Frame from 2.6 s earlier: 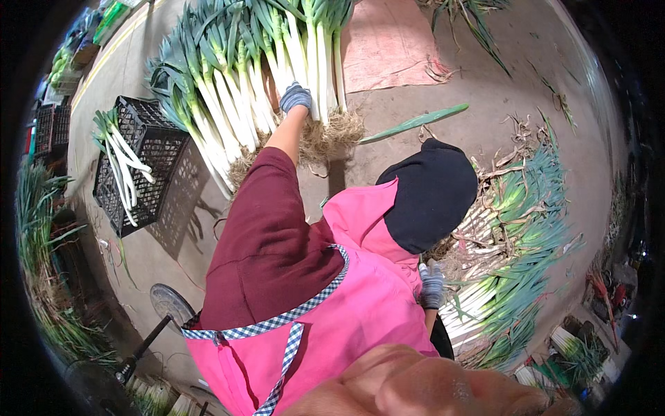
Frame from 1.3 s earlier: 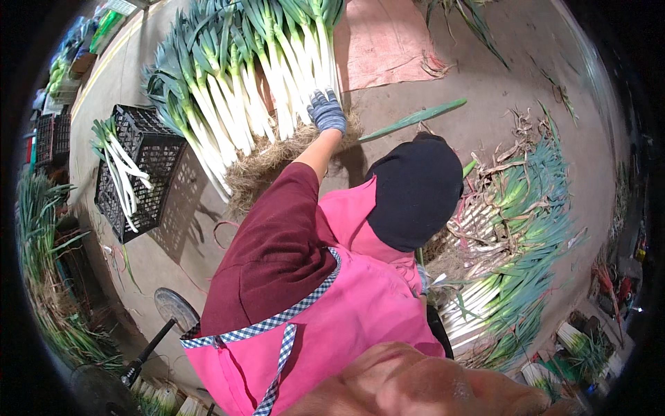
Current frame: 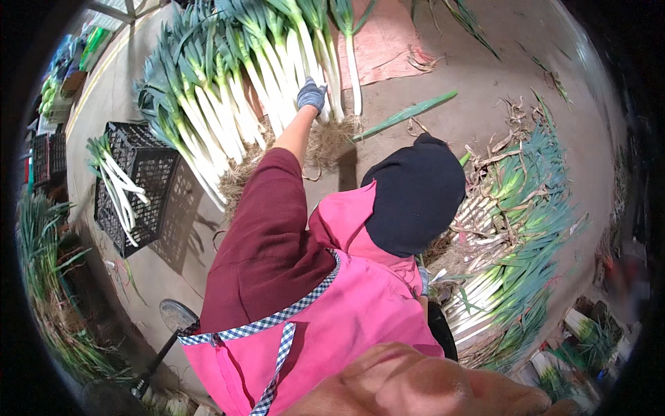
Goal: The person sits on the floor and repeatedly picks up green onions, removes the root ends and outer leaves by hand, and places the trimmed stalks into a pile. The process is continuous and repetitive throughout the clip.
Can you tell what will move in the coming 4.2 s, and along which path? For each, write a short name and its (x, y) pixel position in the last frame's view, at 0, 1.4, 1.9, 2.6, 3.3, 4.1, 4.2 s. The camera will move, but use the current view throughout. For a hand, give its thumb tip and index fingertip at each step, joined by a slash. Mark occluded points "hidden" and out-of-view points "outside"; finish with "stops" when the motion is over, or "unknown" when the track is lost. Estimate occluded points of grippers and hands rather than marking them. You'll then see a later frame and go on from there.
green onion: hidden (517, 231) (504, 270) (494, 267) (483, 185) (511, 217) (515, 218)
left hand: (325, 84)/(309, 80) (514, 228)/(510, 220) (503, 252)/(505, 244) (524, 253)/(525, 245) (521, 141)/(519, 139) (549, 202)/(540, 198) (551, 205)/(543, 201)
right hand: (402, 223)/(408, 217) (502, 225)/(498, 225) (472, 283)/(468, 285) (507, 269)/(505, 263) (432, 309)/(432, 309) (461, 258)/(464, 253) (463, 262)/(462, 253)

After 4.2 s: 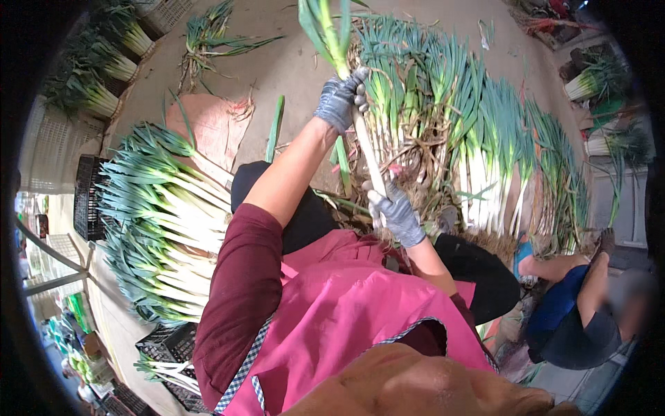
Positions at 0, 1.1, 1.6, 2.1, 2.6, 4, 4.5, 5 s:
green onion: (359, 120) (381, 111) (390, 101) (378, 109) (373, 119) (405, 126) (359, 124) (342, 121)
left hand: (364, 71)/(360, 79) (394, 101)/(395, 98) (401, 107)/(406, 99) (376, 74)/(376, 67) (365, 73)/(373, 81) (392, 159)/(398, 149) (348, 64)/(350, 74) (337, 66)/(339, 75)
right hand: (374, 194)/(371, 188) (392, 196)/(383, 196) (405, 199)/(383, 204) (392, 212)/(376, 218) (384, 212)/(374, 211) (404, 212)/(400, 202) (395, 190)/(393, 178) (400, 249)/(400, 244)

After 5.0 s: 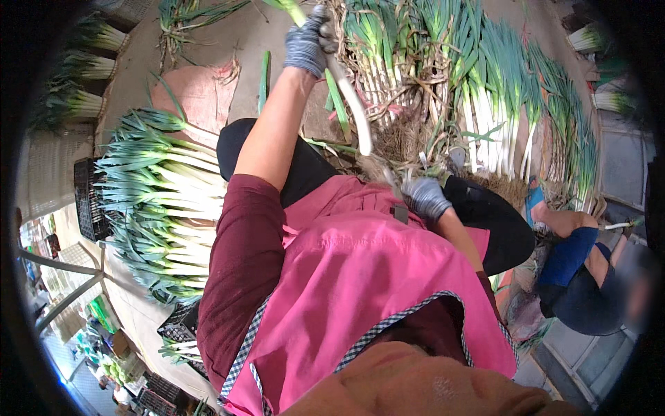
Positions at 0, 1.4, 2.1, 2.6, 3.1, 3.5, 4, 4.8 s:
green onion: (332, 64) (336, 67) (212, 32) (199, 77) stops
green onion with a bent leaf: hidden hidden hidden hidden (445, 79) (430, 72) (420, 83) (359, 119)
left hand: (315, 7)/(320, 16) (300, 9)/(311, 10) (286, 26)/(250, 15) (336, 88)/(338, 81) (351, 131)/(353, 107) (345, 130)/(346, 112) (392, 98)/(384, 80) (337, 60)/(322, 67)
right hand: (408, 194)/(408, 189) (384, 177)/(387, 174) (261, 72)/(267, 65) (376, 136)/(381, 134) (438, 111)/(439, 107) (418, 100)/(425, 100) (410, 139)/(413, 138) (411, 185)/(405, 178)

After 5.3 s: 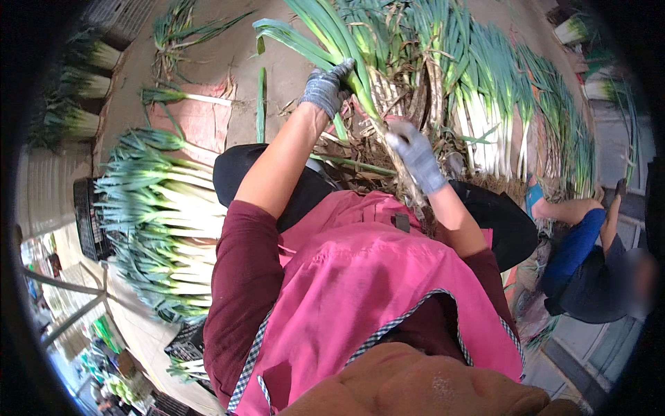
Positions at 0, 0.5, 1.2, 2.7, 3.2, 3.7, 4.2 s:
green onion with a bent leaf: (372, 112) (380, 118) (333, 86) (361, 60) (367, 84) (350, 96) (317, 86)
long green onion leaf: hidden hidden (392, 114) hidden (366, 135) stops
left hand: (348, 58)/(348, 59) (368, 66)/(365, 62) (312, 38)/(307, 37) (339, 28)/(365, 37) (321, 22)/(353, 33) (322, 29)/(325, 35) (297, 24)/(300, 29)
right hand: (389, 141)/(392, 126) (374, 102)/(386, 87) (428, 220)/(423, 201) (379, 143)/(381, 124) (403, 144)/(411, 115) (376, 140)/(385, 89) (372, 163)/(371, 141)

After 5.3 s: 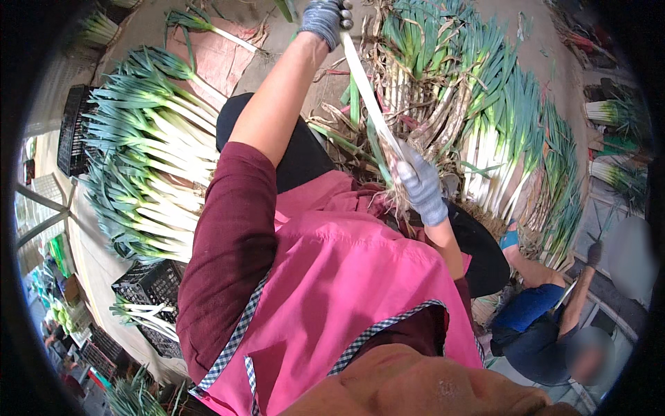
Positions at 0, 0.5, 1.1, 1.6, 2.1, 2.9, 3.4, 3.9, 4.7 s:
green onion with a bent leaf: (351, 54) (332, 35) (381, 49) (366, 60) (367, 57) (345, 44) (377, 64) (366, 45) outside
left hand: outside outside (363, 3)/(365, 9) outside outside/(384, 5) outside outside/(371, 15) outside outside
right hand: (399, 167)/(399, 142) (419, 180)/(441, 160) (373, 103)/(401, 73) (372, 125)/(381, 118) (404, 116)/(416, 102) (427, 187)/(431, 178) (392, 158)/(381, 155) (409, 174)/(416, 167) (301, 58)/(300, 44)

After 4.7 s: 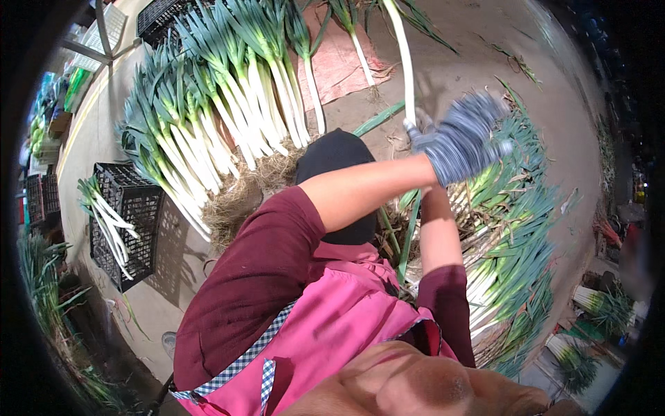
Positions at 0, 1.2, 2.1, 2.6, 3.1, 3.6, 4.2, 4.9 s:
green onion with a bent leaf: (400, 36) (344, 46) stops
thick green onion: hidden (490, 233) (498, 266) (499, 250) (482, 230) (475, 223) (460, 214) (450, 185)
left hand: (504, 142)/(494, 107) (426, 222)/(434, 210) (498, 251)/(487, 243) (506, 245)/(497, 243) (474, 259)/(482, 250) (498, 189)/(494, 186) (489, 200)/(486, 194) (479, 138)/(477, 131)
right hand: (407, 130)/(414, 117) (463, 244)/(472, 251) (451, 299)/(454, 289) (430, 307)/(436, 305) (426, 291)/(432, 287) (481, 220)/(495, 216) (469, 207)/(473, 206) (422, 308)/(430, 300)

